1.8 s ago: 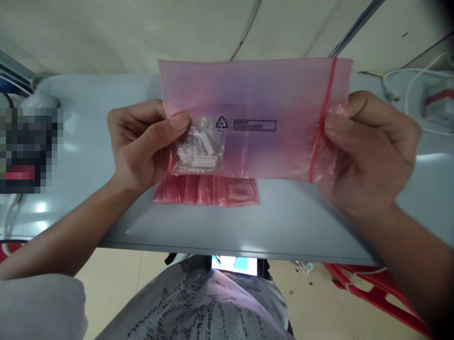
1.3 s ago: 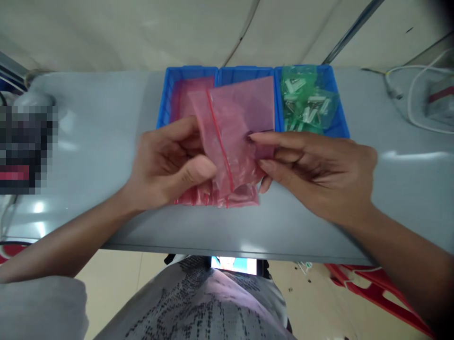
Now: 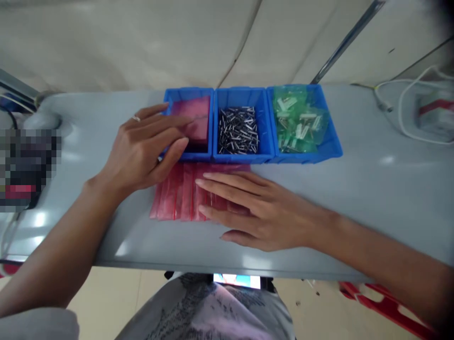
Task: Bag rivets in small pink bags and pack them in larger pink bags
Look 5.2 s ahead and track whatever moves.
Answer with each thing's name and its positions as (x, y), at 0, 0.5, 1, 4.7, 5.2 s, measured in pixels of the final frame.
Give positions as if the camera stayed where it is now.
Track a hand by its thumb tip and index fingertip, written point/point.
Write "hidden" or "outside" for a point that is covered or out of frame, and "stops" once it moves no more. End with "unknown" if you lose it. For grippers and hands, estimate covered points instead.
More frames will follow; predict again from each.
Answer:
pink zip bag with rivet packet: (193, 118) (191, 109) stops
pink zip bag with rivet packet: (231, 184) (244, 178) (253, 195) hidden (244, 145)
left hand: (182, 149)/(188, 146) (195, 163)/(210, 138) (207, 167)/(222, 140) unknown
right hand: (223, 236)/(202, 211) (205, 239)/(177, 214) (260, 170)/(249, 150) unknown

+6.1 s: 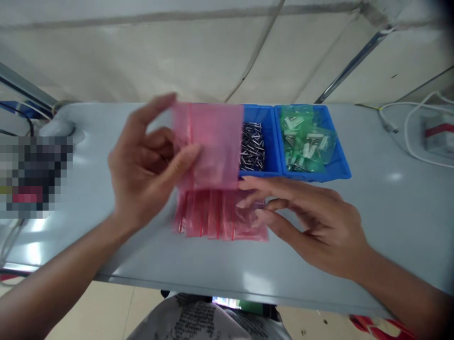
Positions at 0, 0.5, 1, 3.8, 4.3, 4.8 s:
pink zip bag with rivet packet: (209, 146) (198, 133) (198, 132) hidden (199, 121) (199, 121)
pink zip bag with rivet packet: (245, 217) (245, 217) (245, 217) (260, 139) (248, 165) (247, 151)
left hand: (202, 150)/(175, 95) (186, 161)/(194, 138) (194, 160)/(199, 125) (215, 174)/(205, 145) (189, 166)/(191, 165) unknown
right hand: (262, 210)/(245, 178) (264, 215)/(245, 216) (261, 210)/(247, 214) (308, 168)/(330, 137) (308, 174)/(294, 171) (296, 168)/(296, 159)

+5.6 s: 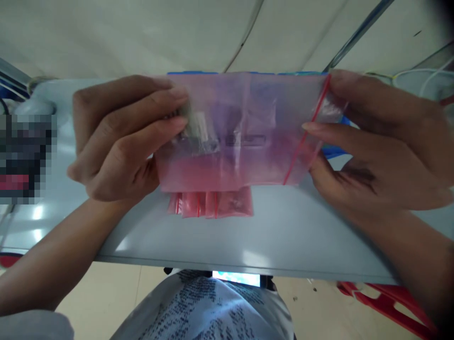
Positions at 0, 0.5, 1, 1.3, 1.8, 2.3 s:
pink zip bag with rivet packet: (243, 130) (253, 112) (241, 137) (244, 132) (190, 93) (190, 101)
left hand: (194, 139)/(188, 113) (184, 123)/(189, 132) (211, 169)/(214, 160) (212, 150)/(212, 129) (191, 144)/(188, 92) (176, 151)/(183, 95)
right hand: (301, 144)/(313, 119) (315, 137)/(318, 160) (294, 172)/(259, 159) (276, 172)/(277, 136) (247, 200)/(230, 194) (240, 211)/(223, 196)

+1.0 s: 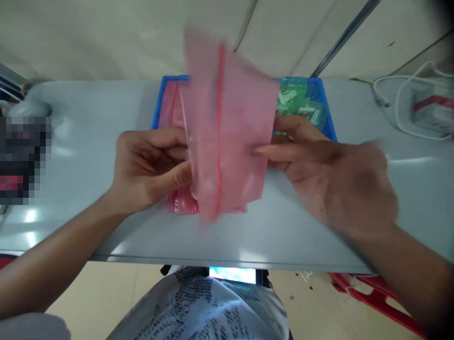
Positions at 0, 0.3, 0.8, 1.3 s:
pink zip bag with rivet packet: (231, 137) (233, 132) (185, 96) (184, 103)
left hand: (203, 166)/(207, 158) (205, 149)/(204, 130) (186, 144)/(183, 95) (172, 151)/(178, 98)
right hand: (278, 168)/(247, 157) (264, 168)/(261, 136) (240, 197)/(223, 191) (233, 207)/(216, 193)

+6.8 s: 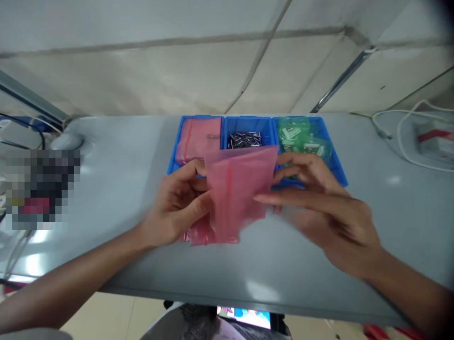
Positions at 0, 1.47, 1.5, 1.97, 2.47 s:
pink zip bag with rivet packet: (240, 189) (202, 137) stops
pink zip bag with rivet packet: (202, 233) (215, 216) (214, 216) (218, 215) (226, 216)
left hand: (223, 194)/(215, 195) (202, 158)/(214, 136) (202, 157)/(214, 136) (219, 163)/(229, 142) (222, 162)/(227, 142)
right hand: (291, 212)/(264, 204) (242, 245)/(214, 242) (240, 247)/(210, 244) (237, 248)/(217, 235) (245, 235)/(219, 228)

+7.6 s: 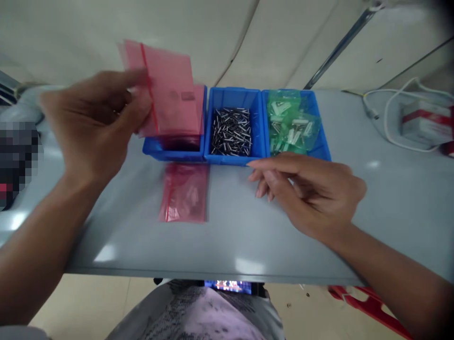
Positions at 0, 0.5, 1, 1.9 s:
pink zip bag with rivet packet: (185, 193) (185, 193) (201, 199) (218, 201)
right hand: (268, 172)/(254, 161) (223, 219)/(196, 207) (212, 220)/(196, 208) (244, 193)/(219, 182)

